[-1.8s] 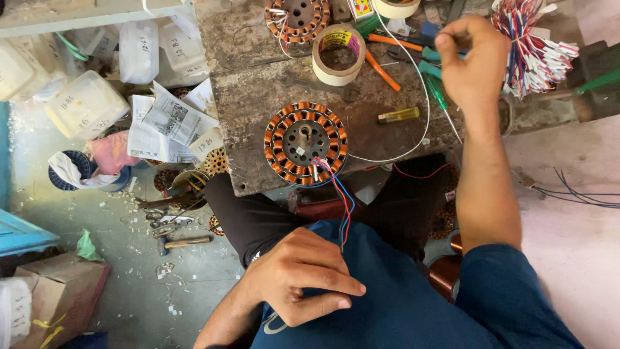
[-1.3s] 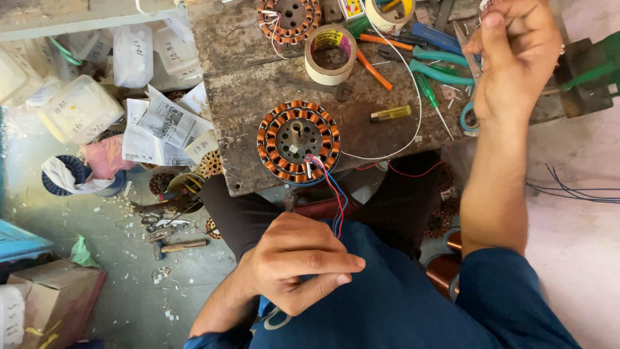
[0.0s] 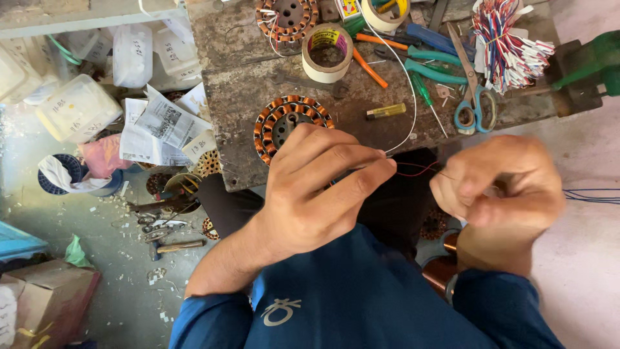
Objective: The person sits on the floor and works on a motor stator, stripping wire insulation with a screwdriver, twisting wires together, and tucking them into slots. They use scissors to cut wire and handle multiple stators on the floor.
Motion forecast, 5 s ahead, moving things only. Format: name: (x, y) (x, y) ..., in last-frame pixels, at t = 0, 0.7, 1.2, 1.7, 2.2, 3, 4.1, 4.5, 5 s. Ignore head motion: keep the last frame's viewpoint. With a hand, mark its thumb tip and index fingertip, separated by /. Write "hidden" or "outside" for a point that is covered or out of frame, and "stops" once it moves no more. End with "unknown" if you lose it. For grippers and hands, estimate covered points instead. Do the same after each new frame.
thin copper wire strand: (415, 166) (463, 214) (398, 198) (408, 210) (381, 197) (373, 185) (351, 200) (357, 199) (364, 199)
left hand: (380, 180)/(395, 162) (432, 249)/(446, 218) (317, 199)/(321, 189) (363, 224)/(352, 197) (346, 211)/(362, 198) (248, 155)/(247, 155) (330, 212)/(338, 195) (222, 161)/(217, 161) (346, 218)/(355, 192)
right hand: (488, 223)/(476, 189) (481, 235)/(467, 220) (507, 205)/(499, 189) (469, 199)/(460, 183) (404, 205)/(400, 185) (447, 181)/(454, 171) (360, 205)/(362, 201) (487, 166)/(512, 151) (372, 201)/(374, 187)

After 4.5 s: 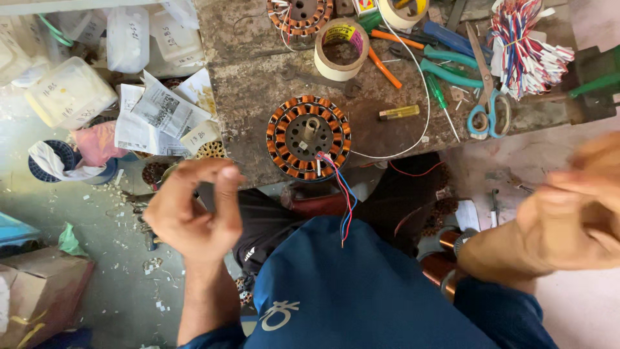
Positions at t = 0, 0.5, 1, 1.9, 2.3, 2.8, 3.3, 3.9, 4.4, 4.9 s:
thin copper wire strand: (375, 204) (382, 203) (376, 192) (379, 121) (356, 124) (316, 145) (300, 134) hidden hidden hidden
left hand: (232, 157)/(227, 157) (362, 223)/(375, 197) (328, 209)/(334, 196) (305, 184)/(276, 146) (290, 175)/(277, 156) (289, 175)/(278, 161) (288, 173)/(279, 160) (322, 123)/(315, 100) (334, 106)/(337, 67) (319, 109)/(301, 64)
right hand: (513, 176)/(541, 162) (389, 205)/(393, 192) (394, 195)/(408, 182) (464, 143)/(455, 111) (450, 111)/(424, 96) (371, 133)/(346, 138) (346, 111)/(317, 112) (357, 164)/(342, 166) (316, 151)/(332, 119) (320, 146)/(330, 121)

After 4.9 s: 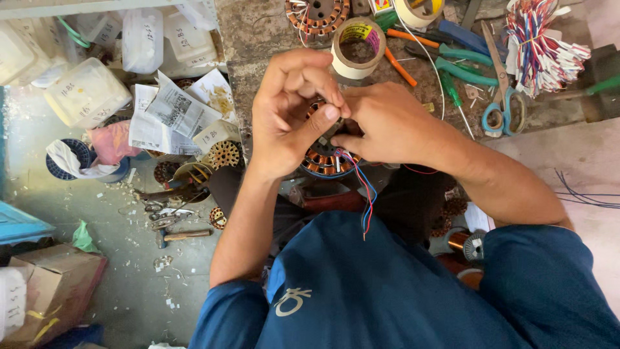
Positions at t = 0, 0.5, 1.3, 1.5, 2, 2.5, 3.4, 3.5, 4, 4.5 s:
left hand: (339, 109)/(324, 66) (345, 105)/(346, 80) (343, 105)/(349, 89) (342, 110)/(351, 94) (340, 120)/(349, 113) (324, 145)/(328, 126) (358, 200)/(358, 198) (357, 199)/(357, 196) stops
right hand: (335, 146)/(345, 122) (339, 135)/(342, 117) (384, 144)/(385, 126) (390, 159)/(390, 143) (398, 168)/(368, 150) (417, 181)/(406, 184) (378, 178)/(383, 165) (375, 180)/(379, 166) (372, 184)/(373, 169) (371, 193)/(373, 182)

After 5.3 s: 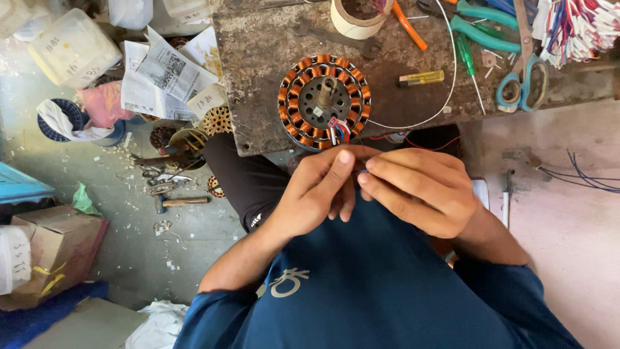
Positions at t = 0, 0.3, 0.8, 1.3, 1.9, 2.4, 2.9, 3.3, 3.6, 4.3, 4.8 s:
left hand: (351, 158)/(377, 159) (361, 162)/(368, 165) (364, 172)/(366, 172) (368, 173)/(368, 167) (367, 176)/(365, 173) (365, 173)/(363, 169) (366, 170)/(365, 164) stops
right hand: (371, 188)/(369, 174) (369, 172)/(375, 164) (376, 173)/(384, 168) (388, 165)/(399, 155) (366, 177)/(383, 167) (383, 183)/(379, 173) (375, 167)/(379, 168) (378, 171)/(384, 167) (371, 186)/(372, 172) (393, 159)/(392, 153) (376, 182)/(377, 175)

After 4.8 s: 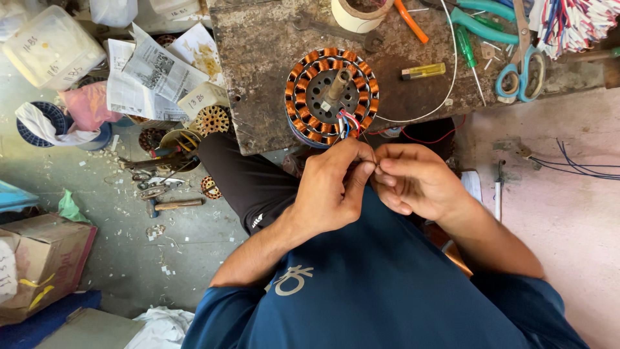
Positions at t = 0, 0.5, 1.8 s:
right hand: (376, 176)/(376, 169) (384, 158)/(383, 169) (381, 161)/(386, 157)

